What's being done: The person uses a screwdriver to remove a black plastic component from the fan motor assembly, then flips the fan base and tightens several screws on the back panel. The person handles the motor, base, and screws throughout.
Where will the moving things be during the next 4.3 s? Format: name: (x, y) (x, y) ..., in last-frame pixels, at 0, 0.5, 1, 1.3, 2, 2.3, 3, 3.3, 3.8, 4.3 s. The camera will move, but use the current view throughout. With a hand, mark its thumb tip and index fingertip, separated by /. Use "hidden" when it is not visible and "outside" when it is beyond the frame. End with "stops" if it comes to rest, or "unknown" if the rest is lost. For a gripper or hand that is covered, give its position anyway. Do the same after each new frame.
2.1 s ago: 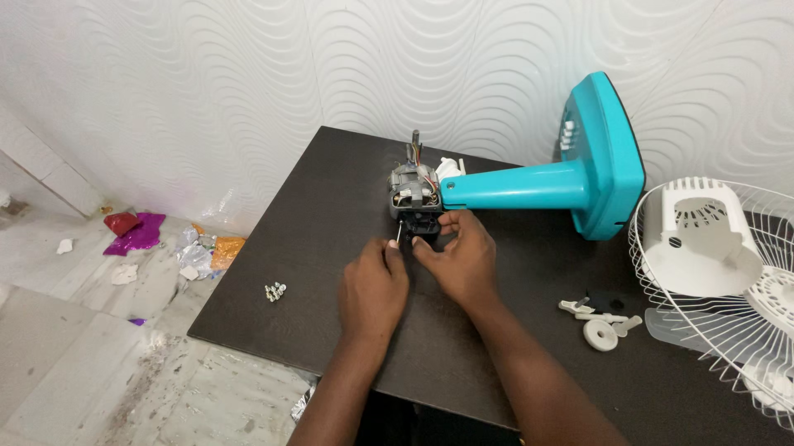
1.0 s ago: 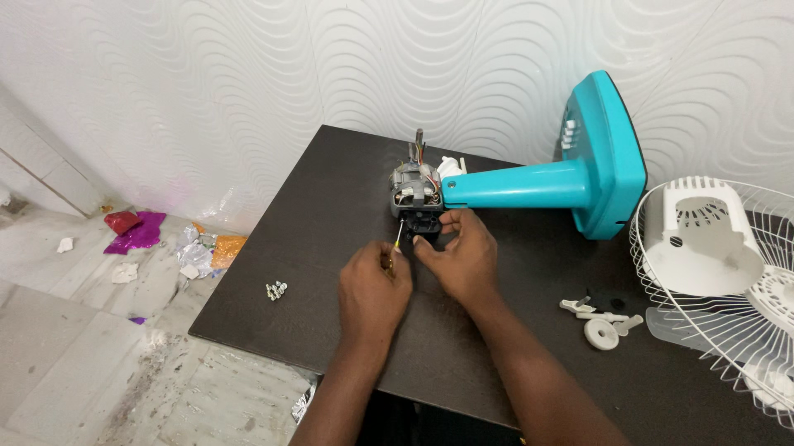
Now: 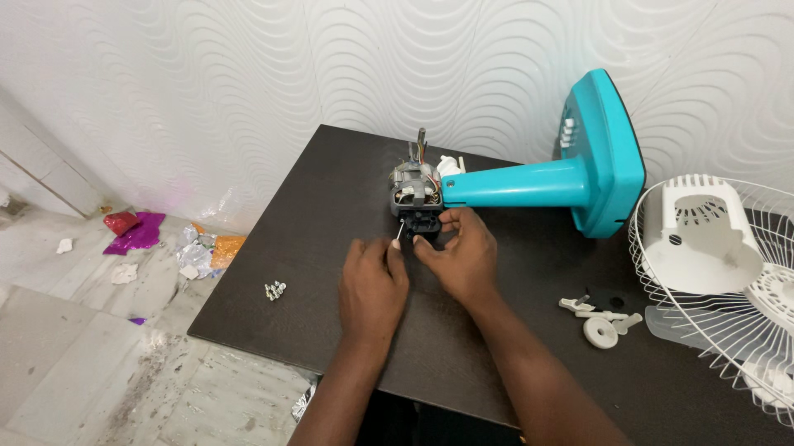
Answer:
yellow-handled screwdriver: (397, 242) (395, 248) (396, 250) (397, 249) (398, 242) (397, 249) (399, 257) (383, 241) (371, 241) (378, 243)
left hand: (394, 248)/(391, 252) (400, 248)/(389, 246) (401, 254)/(392, 257) (400, 254)/(392, 255) (396, 248)/(390, 248) (403, 251)/(391, 252) (403, 265)/(394, 254) (388, 248)/(381, 232) (396, 250)/(379, 233) (395, 247)/(386, 240)

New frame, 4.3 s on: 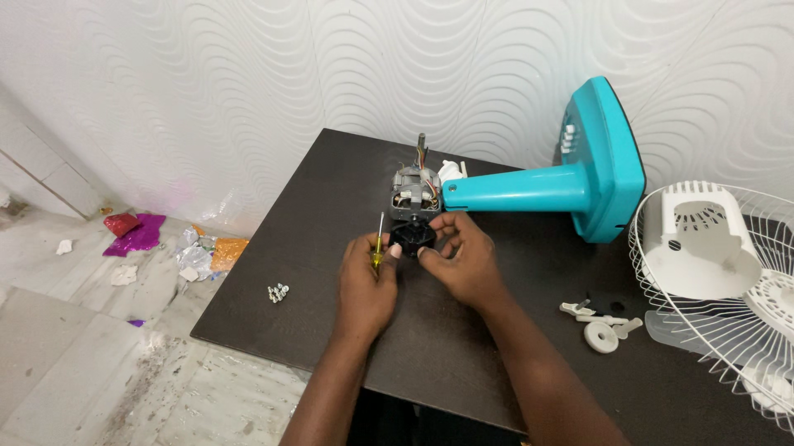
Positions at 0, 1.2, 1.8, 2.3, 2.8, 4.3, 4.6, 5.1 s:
yellow-handled screwdriver: (378, 245) (373, 242) (363, 241) (372, 252) (252, 268) (251, 269) (219, 252) (338, 231)
left hand: (396, 249)/(387, 241) (388, 244)/(385, 236) (388, 251)/(377, 235) (386, 254)/(379, 244) (272, 270)/(263, 263) (266, 280)/(270, 273) (243, 248)/(240, 247) (351, 230)/(357, 234)
right hand: (422, 253)/(432, 227) (410, 258)/(424, 223) (406, 260)/(417, 216) (407, 259)/(421, 218) (407, 259)/(419, 219) (408, 258)/(423, 220) (411, 259)/(432, 231) (406, 270)/(431, 242)

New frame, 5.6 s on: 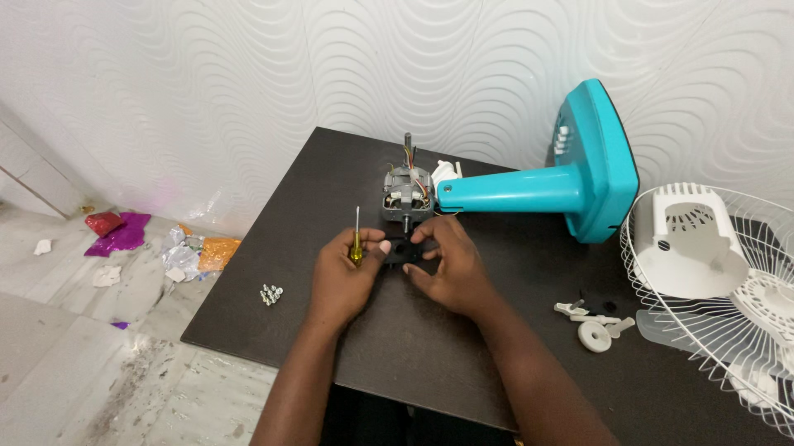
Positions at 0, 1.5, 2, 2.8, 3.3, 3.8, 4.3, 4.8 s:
yellow-handled screwdriver: (357, 239) (449, 239) (457, 242) (479, 241) (488, 249) (483, 242) (482, 241) (476, 233)
black plastic gearbox housing: (402, 250) (489, 255) (502, 247) (516, 246) (517, 255) (520, 257) (556, 273) (559, 276)
left hand: (387, 245)/(380, 239) (466, 254)/(461, 251) (477, 255)/(467, 249) (493, 261)/(481, 244) (494, 264)/(492, 253) (488, 255)/(490, 243) (491, 252)/(487, 242) (490, 231)/(492, 245)
right hand: (406, 270)/(418, 238) (480, 298)/(481, 262) (489, 293)/(505, 262) (497, 289)/(512, 286) (505, 288)/(520, 270) (493, 288)/(505, 243) (504, 286)/(550, 262) (471, 294)/(484, 281)

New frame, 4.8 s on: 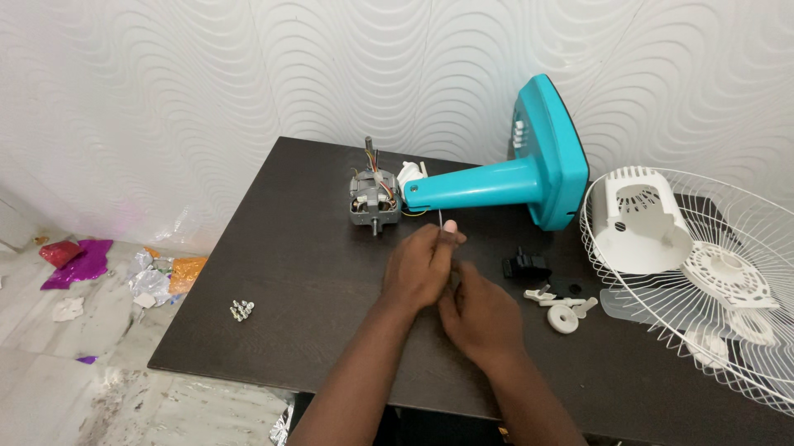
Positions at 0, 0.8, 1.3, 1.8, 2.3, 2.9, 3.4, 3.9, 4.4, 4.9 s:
yellow-handled screwdriver: (442, 230) (437, 215) (425, 210) (421, 209) (419, 213) (423, 212) (427, 210) (477, 199) stops
grey metal fan motor: (375, 198) (375, 198) (375, 198) (376, 197) (375, 197) (360, 195) (356, 195) (377, 214) stops
left hand: (454, 228)/(459, 241) (428, 216)/(431, 223) (380, 201)/(376, 215) (350, 188)/(350, 204) (403, 214)/(348, 183) (374, 210)/(331, 178) (377, 206)/(333, 182) (385, 233)/(370, 189) (388, 237)/(376, 193) (381, 227)/(365, 186)
right hand: (442, 290)/(454, 277) (424, 223)/(429, 230) (415, 233)/(433, 246) (415, 235)/(423, 237) (415, 238)/(419, 235) (417, 235)/(424, 235) (420, 233)/(425, 235) (453, 205)/(452, 202) (445, 209)/(461, 216) (443, 215)/(454, 216)

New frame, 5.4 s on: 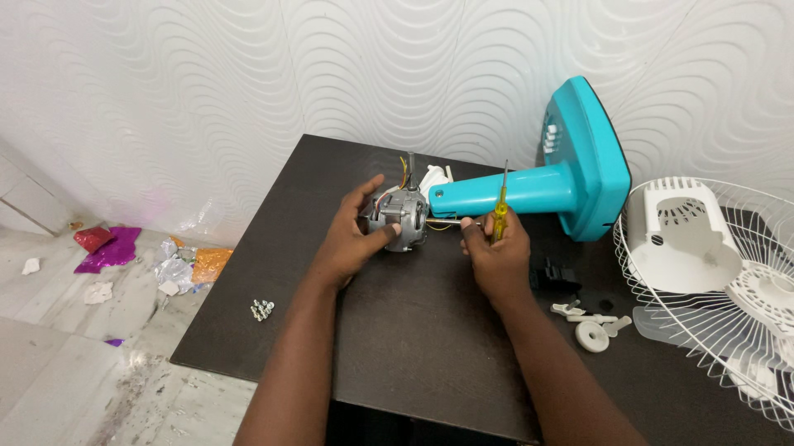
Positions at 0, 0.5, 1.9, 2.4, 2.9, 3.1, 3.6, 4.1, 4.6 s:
yellow-handled screwdriver: (501, 204) (438, 234) (446, 222) (454, 222) (449, 221) (450, 219) (444, 223) (446, 216) (434, 221)
grey metal fan motor: (398, 218) (390, 203) (397, 210) (394, 211) (396, 204) (399, 200) (392, 207) stops
thin yellow wire: (440, 228) (440, 228) (440, 228) (425, 239) (425, 245) (423, 241) (418, 246) (425, 263) (436, 271)
left hand: (396, 232)/(379, 180) (369, 205)/(360, 178) (391, 241)/(381, 185) (387, 240)/(379, 185) (384, 231)/(374, 183) (370, 221)/(371, 187) (347, 215)/(362, 186) (373, 210)/(364, 189) (373, 207)/(365, 183)
right hand: (464, 221)/(487, 230) (414, 257)/(437, 262) (416, 255)/(431, 225) (425, 248)/(448, 241) (421, 248)/(441, 240) (422, 246)/(443, 241) (414, 252)/(434, 243) (439, 227)/(424, 232) (434, 230)/(438, 213)

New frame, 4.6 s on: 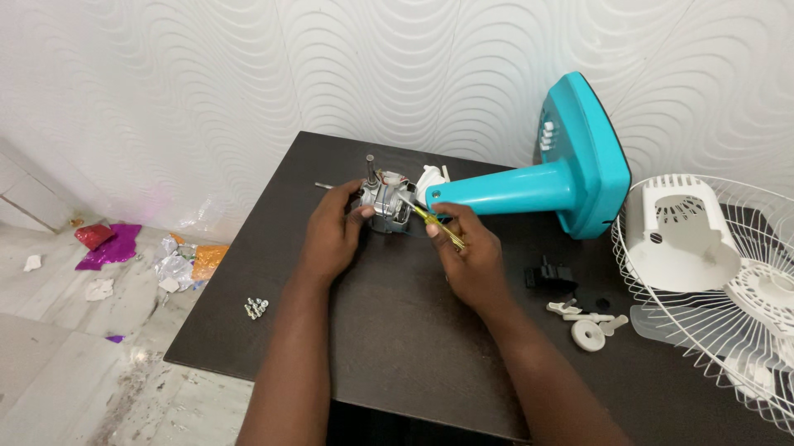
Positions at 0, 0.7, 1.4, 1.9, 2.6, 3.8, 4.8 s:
yellow-handled screwdriver: (429, 219) (417, 230) (415, 231) (415, 232) (419, 244) (460, 210) (497, 198)
grey metal fan motor: (387, 202) (387, 203) (390, 204) (396, 209) (390, 212) (364, 190) (351, 185)
thin yellow wire: (426, 269) (442, 280) hidden hidden hidden (467, 233) (467, 233)
left hand: (368, 205)/(359, 181) (365, 196)/(358, 180) (367, 197)/(365, 176) (371, 195)/(373, 177) (385, 203)/(372, 180) (396, 224)/(339, 170) (384, 205)/(318, 164)
right hand: (429, 228)/(433, 211) (434, 233)/(429, 231) (426, 230)/(425, 248) (420, 234)/(436, 250) (410, 247)/(423, 245) (462, 208)/(467, 225) (498, 196)/(480, 228)

